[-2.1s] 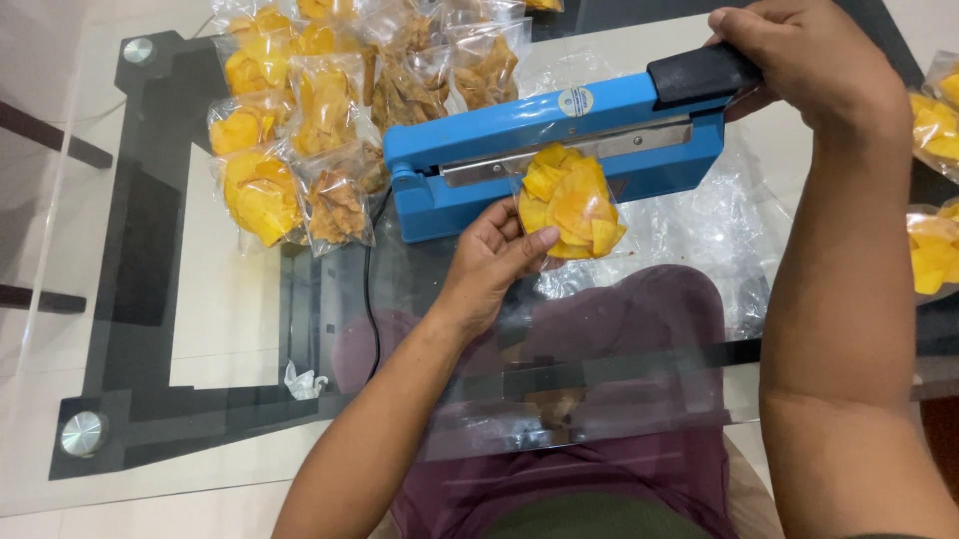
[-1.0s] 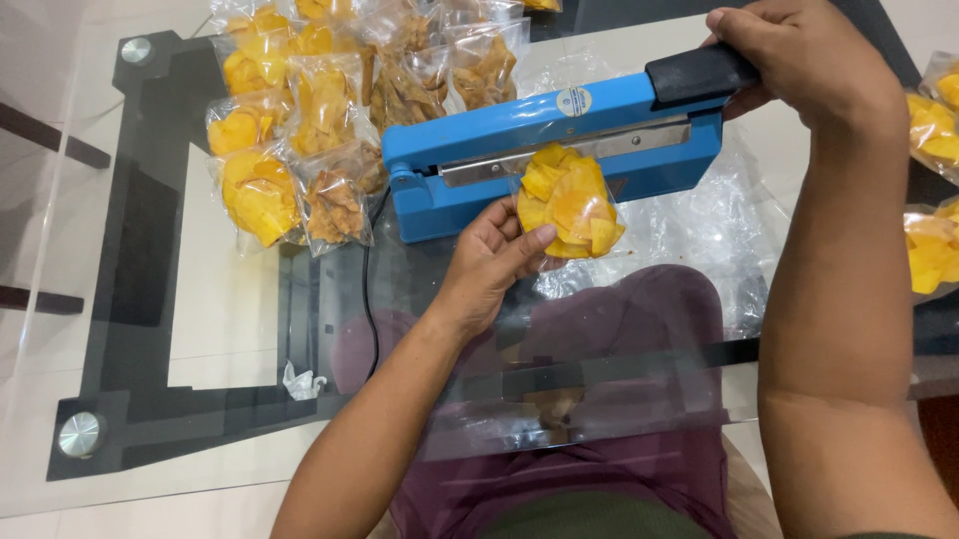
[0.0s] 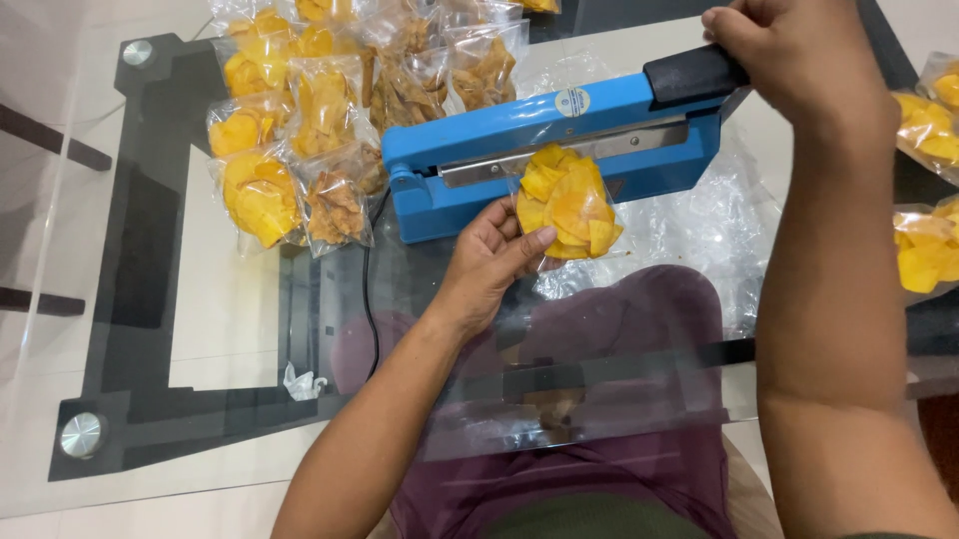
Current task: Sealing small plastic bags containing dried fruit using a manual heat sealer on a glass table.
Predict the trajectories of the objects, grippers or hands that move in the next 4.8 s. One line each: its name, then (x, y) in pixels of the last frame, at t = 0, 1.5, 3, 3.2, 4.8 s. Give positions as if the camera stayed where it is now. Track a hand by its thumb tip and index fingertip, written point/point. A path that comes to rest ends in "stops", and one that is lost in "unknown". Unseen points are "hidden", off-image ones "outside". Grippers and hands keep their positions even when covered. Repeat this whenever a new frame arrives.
clear bag of yellow dried fruit: (566, 202) (553, 222) (268, 246) (268, 246) (270, 263)
left hand: (548, 234)/(543, 199) (537, 244)/(501, 154) (216, 205)/(224, 212) (211, 209)/(217, 212) (534, 253)/(526, 245)
right hand: (711, 16)/(714, 37) (572, 206)/(557, 182) (689, 103)/(694, 43) (774, 55)/(764, 46) (862, 88)/(913, 60)

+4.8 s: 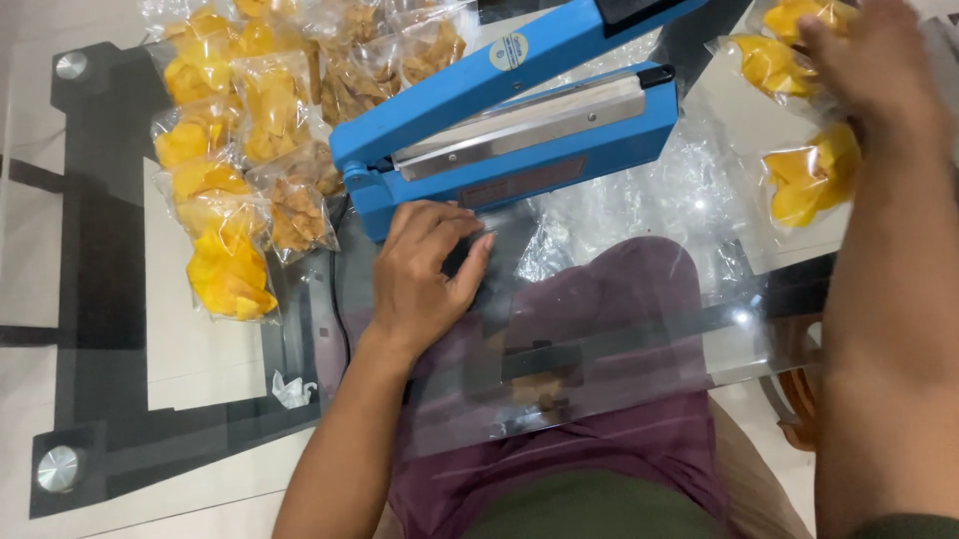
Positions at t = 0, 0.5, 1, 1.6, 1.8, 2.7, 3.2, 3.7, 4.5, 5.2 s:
clear bag of yellow dried fruit: hidden hidden (905, 62) (525, 261) (497, 262) (517, 264) (515, 272) (508, 281) (503, 280) (522, 255)
left hand: (489, 239)/(480, 231) (494, 238)/(485, 227) (494, 238)/(497, 231) (470, 226)/(514, 228) (460, 228)/(485, 217) (481, 235)/(477, 197) (500, 243)/(498, 224) (501, 246)/(498, 231) (499, 237)/(502, 232) (518, 282)/(513, 241)

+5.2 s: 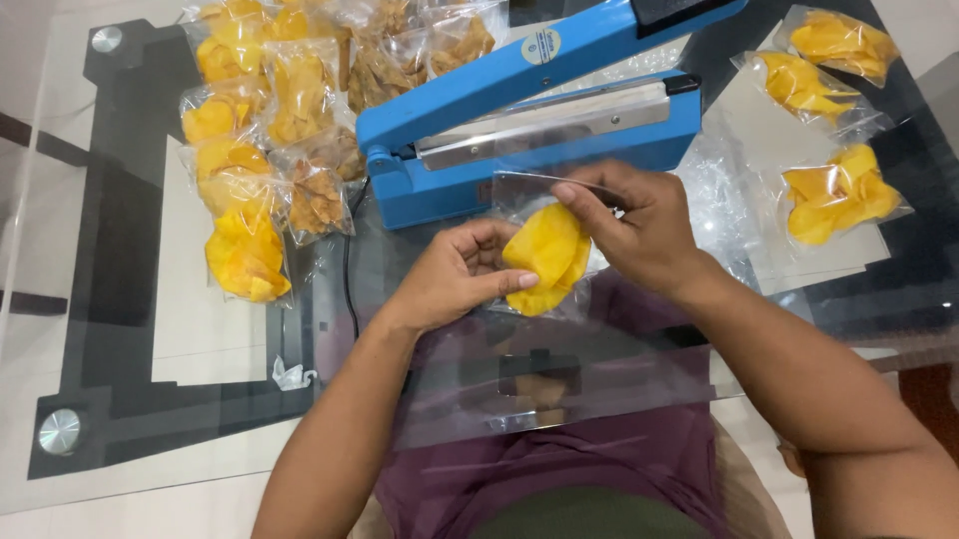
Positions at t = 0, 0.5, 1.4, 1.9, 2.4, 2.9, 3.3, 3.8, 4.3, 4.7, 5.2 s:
clear bag of yellow dried fruit: (545, 255) (546, 248) (561, 253) (551, 204) (535, 181) (533, 179) (529, 175) (527, 178) (528, 178) (529, 179) (540, 179)
left hand: (539, 281)/(536, 241) (539, 277)/(533, 246) (542, 287)/(543, 261) (529, 255)/(532, 217) (516, 232)/(514, 187) (500, 225)/(501, 191) (496, 222)/(499, 189) (491, 222)/(497, 191) (489, 219)/(498, 191) (493, 221)/(500, 192) (508, 226)/(513, 194)
right hand: (554, 192)/(553, 197) (551, 187)/(562, 190) (593, 151)/(604, 147) (607, 128)/(616, 100) (592, 150)/(591, 140) (605, 134)/(608, 145) outside/(772, 0) outside (810, 56)/(817, 65) (828, 78)/(841, 83) unknown

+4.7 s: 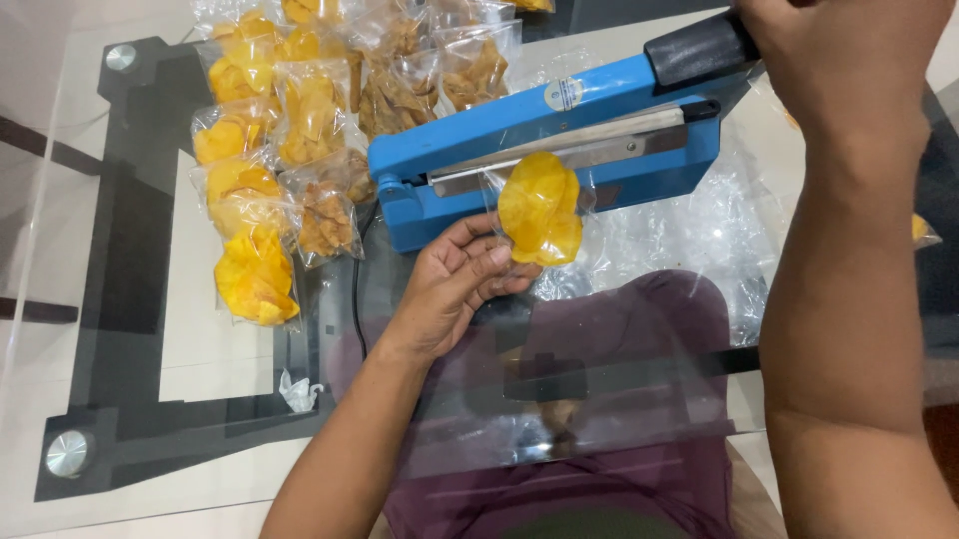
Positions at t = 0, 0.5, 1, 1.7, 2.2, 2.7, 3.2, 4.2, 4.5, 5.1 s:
left hand: (502, 252)/(509, 220) (518, 257)/(522, 221) (515, 255)/(520, 219) (517, 262)/(519, 225) (515, 257)/(522, 232) (516, 257)/(523, 235) (517, 258)/(525, 238) (521, 261)/(529, 240) (517, 256)/(520, 232) (526, 251)/(518, 220)

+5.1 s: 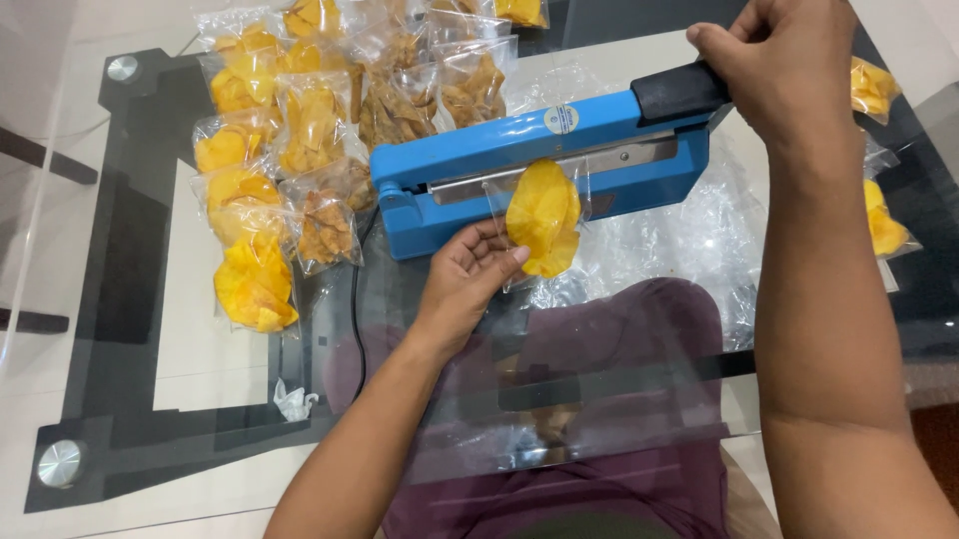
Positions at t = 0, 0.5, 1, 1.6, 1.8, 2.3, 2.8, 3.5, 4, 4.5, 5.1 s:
clear bag of yellow dried fruit: (542, 217) (543, 217) (544, 222) (553, 242) (551, 243) (550, 260) (548, 257) (405, 178) (172, 73) (229, 131) (268, 129)
left hand: (523, 254)/(515, 225) (533, 254)/(523, 221) (533, 262)/(523, 226) (533, 278)/(528, 241) (528, 272)/(523, 232) (520, 278)/(523, 235) (512, 272)/(518, 239) (364, 209)/(373, 202) (124, 101)/(140, 104) (184, 144)/(204, 151) (224, 138)/(231, 151)
right hand: (694, 25)/(733, 64) (673, 33)/(696, 45) (590, 95)/(612, 71) (551, 223)/(557, 169) (553, 241)/(558, 179) (554, 254)/(551, 226) (552, 236)/(576, 217) (618, 140)/(612, 115) (671, 102)/(682, 58) (692, 99)/(712, 26) (683, 108)/(699, 22)

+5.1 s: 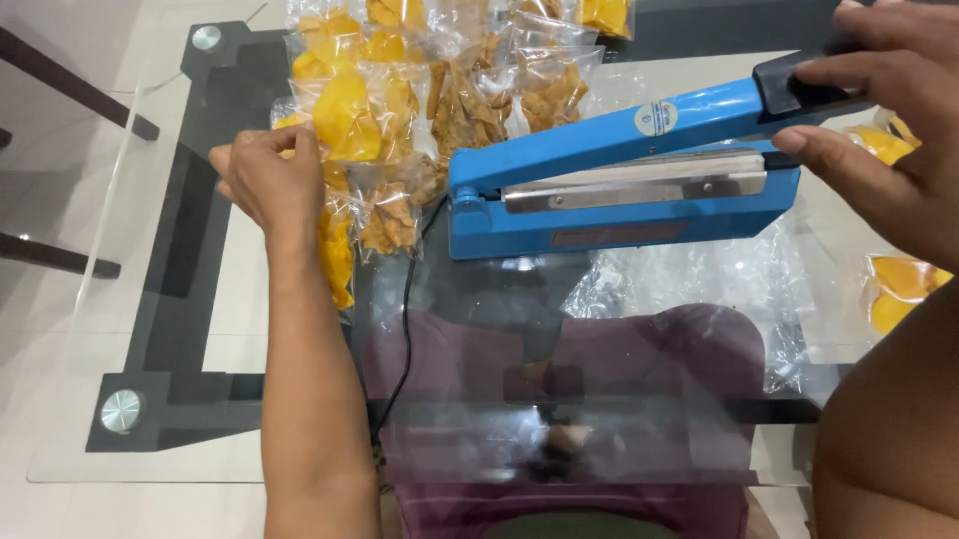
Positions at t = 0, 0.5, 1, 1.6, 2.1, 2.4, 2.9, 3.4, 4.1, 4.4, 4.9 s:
clear bag of yellow dried fruit: (345, 117) (372, 121) stops
clear bag of yellow dried fruit: (881, 145) (881, 145) (881, 145) (867, 153) (727, 183) (596, 212) (589, 211) (612, 265) (602, 287) (596, 303) (594, 303)
left hand: (304, 122)/(307, 135) (308, 85)/(310, 88) (647, 326)/(626, 309) (588, 285)/(584, 280) (591, 270)/(608, 261) (528, 263)/(585, 219) (574, 278)/(579, 225) (622, 302)/(617, 255) (610, 281)/(612, 243) (617, 290)/(615, 259) (612, 283)/(612, 256)

